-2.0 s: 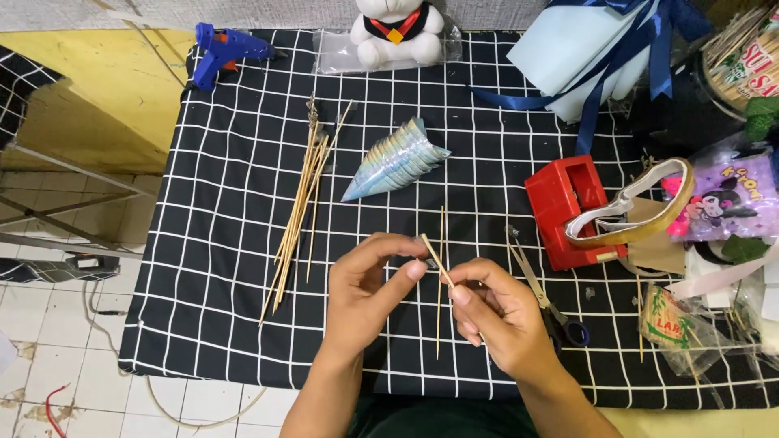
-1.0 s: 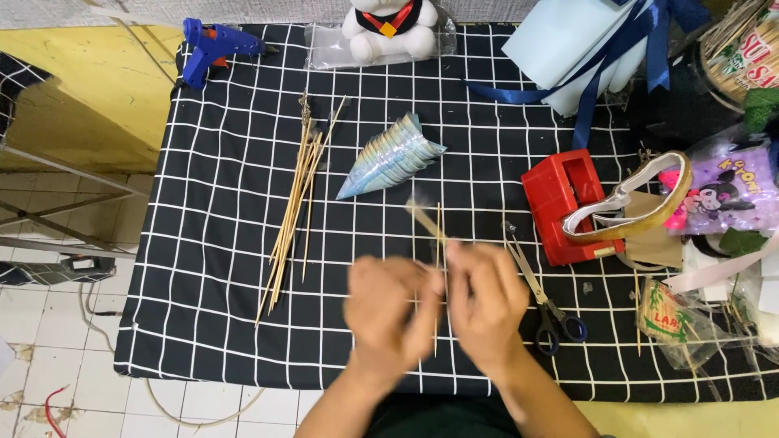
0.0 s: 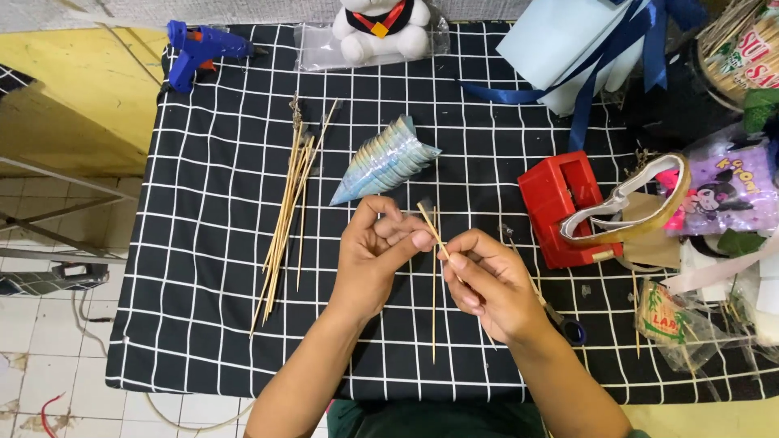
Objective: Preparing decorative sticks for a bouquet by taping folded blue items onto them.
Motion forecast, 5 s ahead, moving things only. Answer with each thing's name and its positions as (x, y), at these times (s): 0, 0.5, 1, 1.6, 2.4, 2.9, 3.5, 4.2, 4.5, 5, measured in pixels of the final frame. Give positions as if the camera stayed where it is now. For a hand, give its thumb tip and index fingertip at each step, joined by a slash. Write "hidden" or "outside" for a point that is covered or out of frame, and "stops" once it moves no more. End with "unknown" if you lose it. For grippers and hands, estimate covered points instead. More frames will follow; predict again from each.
bamboo skewer: (450, 262) (451, 260) (491, 259) (515, 257) (501, 265) (506, 262) (509, 258) (475, 273) (517, 267) (517, 267)
left hand: (425, 235)/(398, 217) (388, 212)/(382, 206) (422, 230)/(431, 225) (437, 237)/(437, 209) (451, 282)/(451, 241) (448, 282)/(452, 234) (442, 242)/(444, 229) (441, 245)/(439, 226) (450, 253)/(444, 234) (451, 251)/(453, 240)
right hand: (455, 257)/(442, 255) (458, 260)/(441, 252) (483, 248)/(466, 231) (484, 252)/(479, 244) (456, 276)/(460, 256) (462, 263)/(471, 240) (468, 256)/(469, 228) (460, 262)/(447, 233) (474, 253)/(464, 225) (456, 254)/(453, 244)

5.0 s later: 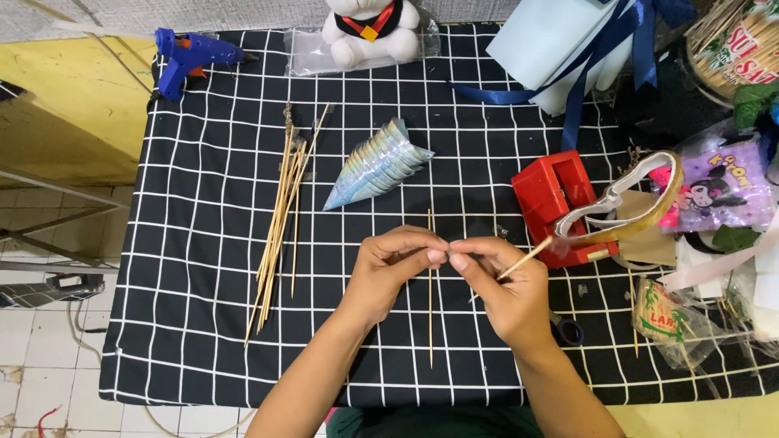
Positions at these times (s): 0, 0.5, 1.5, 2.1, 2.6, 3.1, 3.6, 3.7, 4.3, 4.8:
bamboo skewer: (511, 269) (506, 264) (462, 258) (343, 247) (422, 262) (437, 262) (433, 286) (437, 286) (408, 347) (445, 296)
left hand: (445, 253)/(446, 243) (453, 258)/(458, 244) (453, 264)/(467, 236) (299, 224)/(315, 214) (432, 253)/(445, 254) (442, 260)/(453, 266) (458, 301)/(445, 246) (451, 288)/(452, 264) (441, 288)/(456, 259) (444, 296)/(446, 264)
right hand: (449, 257)/(446, 247) (456, 257)/(463, 251) (459, 246)/(462, 256) (441, 273)/(426, 265) (487, 252)/(463, 240) (466, 250)/(459, 242) (462, 268)/(454, 271) (460, 277)/(456, 284) (453, 286)/(455, 298) (452, 293)/(454, 305)

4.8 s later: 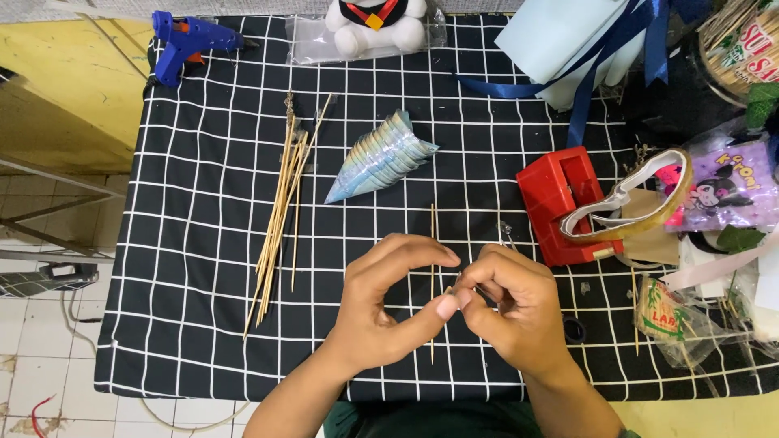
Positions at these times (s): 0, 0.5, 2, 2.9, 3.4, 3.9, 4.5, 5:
bamboo skewer: (454, 296) (467, 325) (429, 301) (427, 288) (424, 298) (426, 292) (429, 284) (391, 300)
left hand: (455, 297)/(456, 263) (450, 282)/(460, 284) (459, 272)/(459, 251) (457, 258)/(448, 239) (460, 260)/(452, 242) (459, 266)/(455, 246) (453, 270)/(460, 257) (406, 230)/(417, 202)
right hand: (460, 292)/(461, 304) (461, 295)/(464, 303) (475, 267)/(464, 221) (481, 262)/(472, 259) (467, 248)/(450, 235) (465, 257)/(456, 234) (479, 260)/(473, 261) (540, 243)/(533, 242)

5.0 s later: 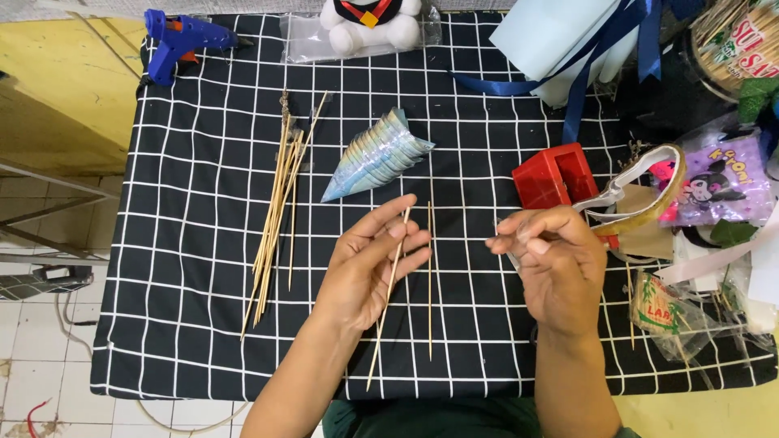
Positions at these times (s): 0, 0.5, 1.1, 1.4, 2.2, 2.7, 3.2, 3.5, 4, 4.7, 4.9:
bamboo skewer: (388, 298) (455, 287) (460, 295) stops
bamboo skewer: (297, 165) (297, 165) (297, 165) (297, 165) (297, 165) (308, 166) (331, 162) (333, 164) (406, 105) (410, 241) (424, 253)
bundle of bamboo skewers: (275, 211) (275, 211) (275, 211) (275, 211) (275, 211) (291, 203) (300, 198) (297, 197) (278, 204) (267, 216) (267, 216)
left hand: (402, 228)/(413, 200) (432, 223)/(432, 212) (425, 215)/(424, 201) (319, 174)/(318, 166) (299, 179)/(289, 160) (307, 186)/(311, 163) (306, 197)/(329, 170) (303, 185)/(323, 161) (275, 188)/(284, 172) (303, 178)/(314, 162) (405, 222)/(418, 214)
right hand: (535, 238)/(529, 237) (528, 242)/(538, 237) (498, 230)/(491, 220) (493, 226)/(487, 210) (459, 221)/(461, 207) (388, 175)/(380, 167) (354, 142)/(352, 143) (360, 141)/(357, 150) (480, 80)/(448, 76) (415, 207)/(413, 209) (423, 229)/(418, 231)

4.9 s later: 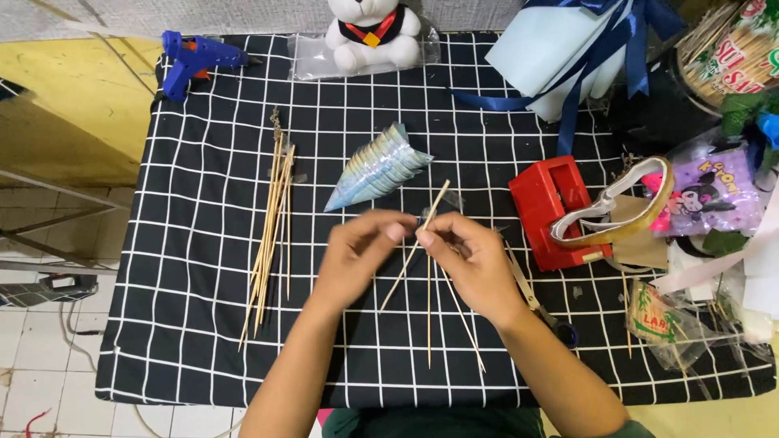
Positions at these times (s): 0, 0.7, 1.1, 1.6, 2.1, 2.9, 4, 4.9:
bamboo skewer: (414, 247) (429, 228) (433, 229) (434, 231) (437, 241) (425, 231) (409, 224) (411, 221)
left hand: (402, 227)/(415, 220) (430, 251)/(442, 233) (427, 252)/(441, 241) (432, 252)/(447, 246) (430, 254)/(448, 245) (426, 247)/(439, 236) (414, 245)/(433, 237) (412, 236)/(424, 232)
right hand: (420, 234)/(415, 236) (472, 222)/(472, 192) (485, 214)/(478, 213) (500, 208)/(494, 211) (513, 203)/(508, 204) (498, 223)/(478, 194) (469, 234)/(452, 236) (527, 215)/(507, 219)

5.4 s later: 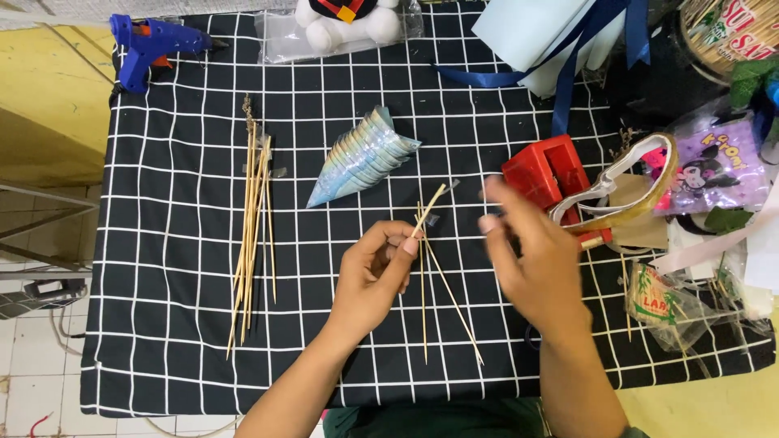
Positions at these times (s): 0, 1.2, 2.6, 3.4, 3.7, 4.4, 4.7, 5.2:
bamboo skewer: (404, 248) (403, 260) (380, 252) (420, 285) stops
left hand: (413, 244)/(423, 238) (413, 246)/(426, 253) (389, 226)/(401, 227) (418, 249)/(411, 232) (423, 251)/(422, 245) (439, 242)/(438, 227) (431, 240)/(434, 230) (435, 251)/(441, 238)
right hand: (488, 222)/(485, 187) (444, 218)/(436, 224) (498, 215)/(499, 223) (484, 224)/(476, 215) (477, 229)/(472, 222) (453, 236)/(444, 229) (443, 245)/(428, 240) (445, 249)/(436, 246)

